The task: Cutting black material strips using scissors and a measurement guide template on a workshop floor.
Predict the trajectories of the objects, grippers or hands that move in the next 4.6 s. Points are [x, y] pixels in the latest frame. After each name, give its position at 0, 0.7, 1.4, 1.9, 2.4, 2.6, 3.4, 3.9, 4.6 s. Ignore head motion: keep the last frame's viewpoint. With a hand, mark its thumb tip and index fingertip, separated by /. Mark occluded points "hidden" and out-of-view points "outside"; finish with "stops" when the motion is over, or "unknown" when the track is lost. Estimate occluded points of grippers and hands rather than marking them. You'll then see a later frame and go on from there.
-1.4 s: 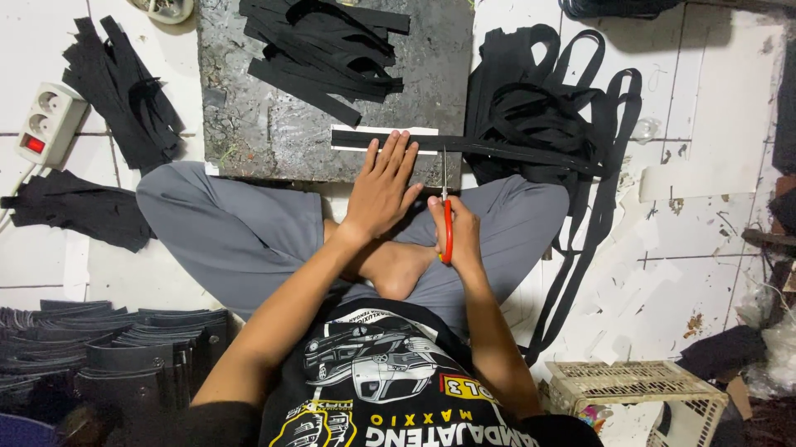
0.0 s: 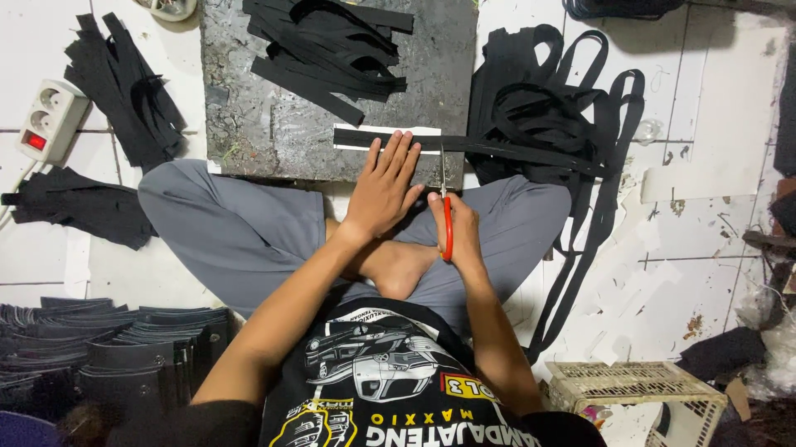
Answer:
red-handled scissors: [445, 211] [405, 219] [405, 213] [419, 223] [452, 219] stops
long black strap: [479, 145] [437, 149] [436, 152] [455, 144] [455, 144] [460, 143] [447, 147] stops
short black strip: hidden [321, 156] [320, 155] [302, 116] hidden hidden hidden hidden hidden
left hand: [423, 187]/[416, 143] [381, 149]/[374, 147] [385, 153]/[378, 152] [368, 121]/[361, 116] [411, 153]/[415, 125] [435, 189]/[433, 145] [377, 181]/[377, 146] [422, 184]/[419, 143] [428, 187]/[422, 141]
right hand: [432, 195]/[437, 213] [387, 209]/[391, 213] [391, 201]/[396, 213] [403, 214]/[407, 227] [438, 204]/[437, 224] [442, 202]/[436, 217] [435, 196]/[434, 215] [431, 199]/[433, 219] [435, 200]/[437, 221]

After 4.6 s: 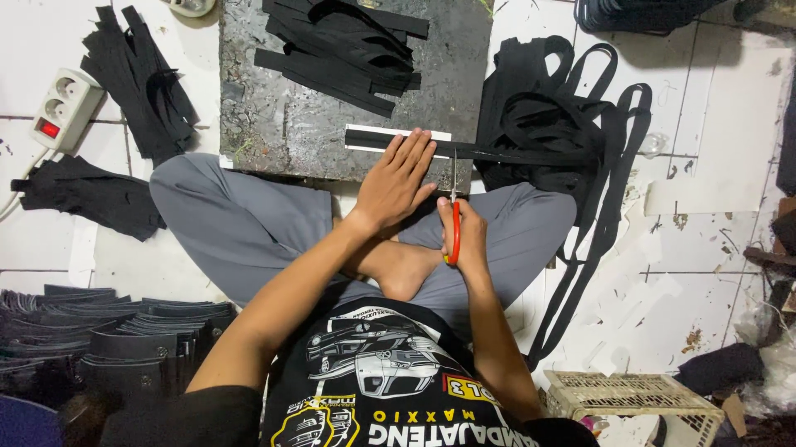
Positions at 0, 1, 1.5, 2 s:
red-handled scissors: [455, 215] [451, 216] [447, 216] [424, 218]
long black strap: [458, 150] [459, 150] [458, 149] [431, 149]
left hand: [435, 186]/[431, 140] [433, 185]/[428, 140] [414, 181]/[408, 138] [396, 168]/[391, 128]
right hand: [441, 199]/[443, 221] [439, 199]/[442, 221] [436, 201]/[438, 216] [409, 205]/[410, 216]

